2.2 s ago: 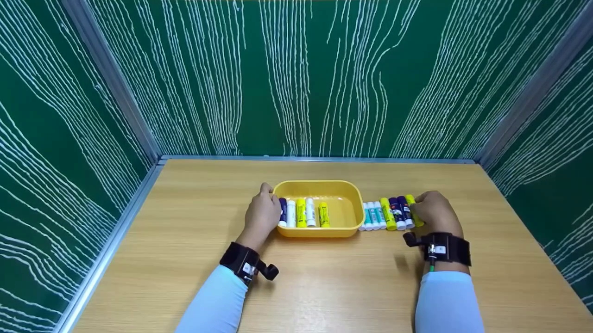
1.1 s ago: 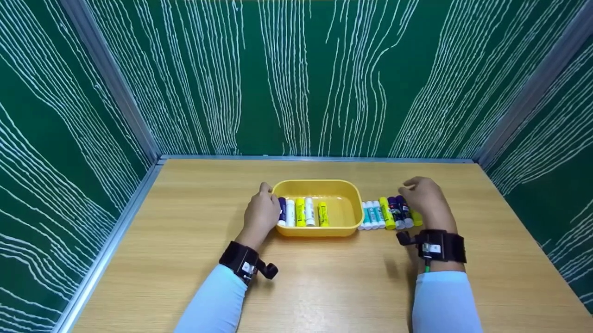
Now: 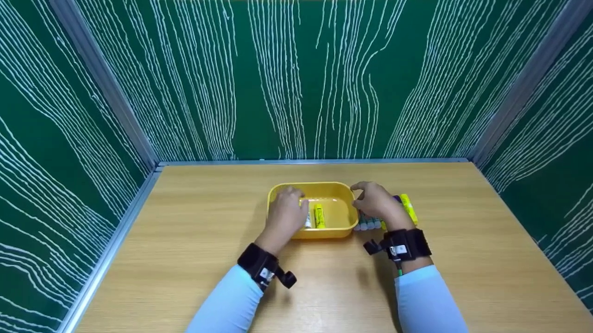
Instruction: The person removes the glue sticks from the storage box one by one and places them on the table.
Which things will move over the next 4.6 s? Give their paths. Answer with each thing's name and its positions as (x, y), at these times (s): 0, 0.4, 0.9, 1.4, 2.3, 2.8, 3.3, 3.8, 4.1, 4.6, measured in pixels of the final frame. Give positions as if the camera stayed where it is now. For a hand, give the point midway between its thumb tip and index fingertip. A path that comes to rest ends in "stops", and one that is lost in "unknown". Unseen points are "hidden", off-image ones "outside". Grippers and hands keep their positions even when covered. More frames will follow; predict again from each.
yellow glue stick: (320, 216) hidden hidden hidden (295, 197) (265, 192) (260, 207) (261, 214) (264, 217) (265, 218)
left hand: (318, 196) (335, 206) (336, 213) (337, 215) (309, 188) (279, 182) (273, 195) (275, 204) stops

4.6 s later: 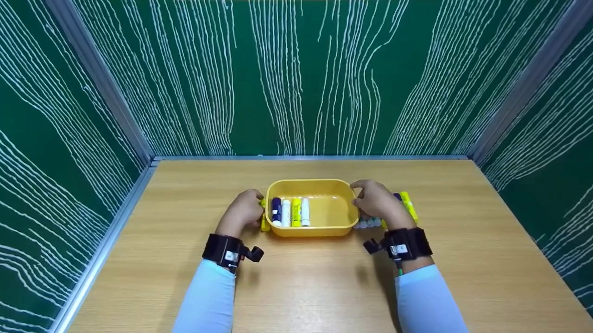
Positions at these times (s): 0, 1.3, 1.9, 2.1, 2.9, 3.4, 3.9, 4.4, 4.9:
white glue stick: (305, 212) (305, 212) (310, 219) (312, 222) (315, 222) (313, 223) (312, 223) (301, 199) (272, 186)
left hand: (274, 202) (295, 180) (324, 191) (325, 199) (325, 203) (325, 202) (324, 209) (313, 187) (284, 174)

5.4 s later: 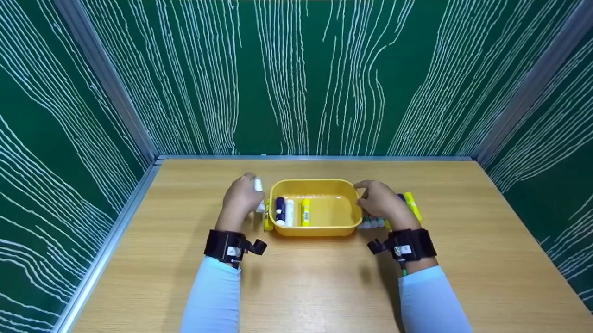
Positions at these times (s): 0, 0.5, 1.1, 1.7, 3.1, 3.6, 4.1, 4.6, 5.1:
white glue stick: (258, 195) (259, 209) (261, 213) stops
yellow glue stick: (305, 212) (305, 212) (305, 212) (305, 212) (311, 221) (312, 214) (313, 207) (304, 197) (278, 189)
left hand: (270, 183) (272, 197) (272, 202) (272, 201) (322, 207) (323, 208) (324, 197) (317, 184) (290, 178)

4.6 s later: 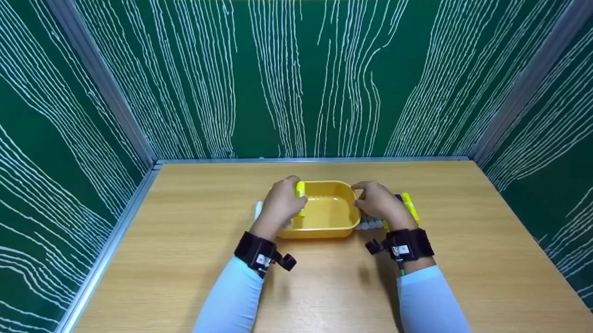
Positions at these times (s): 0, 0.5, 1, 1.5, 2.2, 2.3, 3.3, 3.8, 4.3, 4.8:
yellow glue stick: (301, 199) (275, 192) (253, 202) (250, 213) stops
white glue stick: (288, 215) (288, 215) (288, 215) (288, 215) (288, 215) (288, 215) hidden hidden (299, 211) (299, 212)
left hand: (314, 186) (288, 180) (265, 191) (262, 203) (261, 201) (261, 198) (307, 200) (302, 206) (309, 211) (310, 206)

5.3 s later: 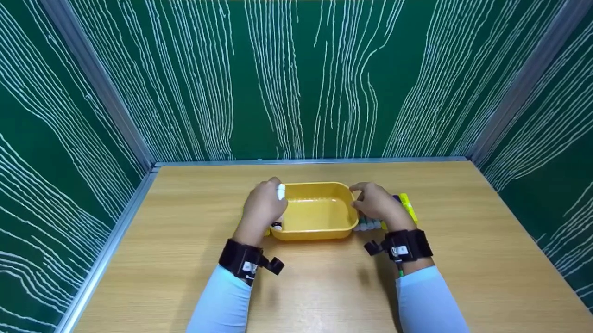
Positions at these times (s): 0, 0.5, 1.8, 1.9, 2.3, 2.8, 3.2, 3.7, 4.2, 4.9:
white glue stick: (281, 197) (255, 195) (240, 216) stops
dark blue glue stick: (277, 224) (277, 224) (277, 224) (277, 224) (277, 224) (277, 224) hidden hidden hidden (299, 214)
left hand: (294, 190) (267, 187) (250, 205) (249, 205) (255, 195) (292, 201) (303, 205) (302, 205) (299, 199) (302, 212)

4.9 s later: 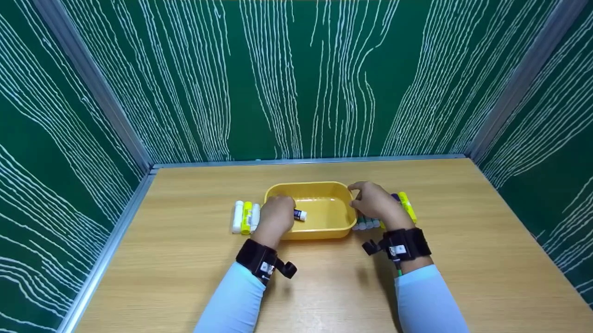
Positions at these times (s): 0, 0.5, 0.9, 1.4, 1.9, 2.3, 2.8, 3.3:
dark blue glue stick: (296, 215) (297, 217) (297, 215) (293, 197) (266, 185) (237, 190) (227, 209) (229, 216)
left hand: (301, 212) (301, 214) (303, 212) (309, 194) (282, 178) (250, 183) (239, 198) (242, 204)

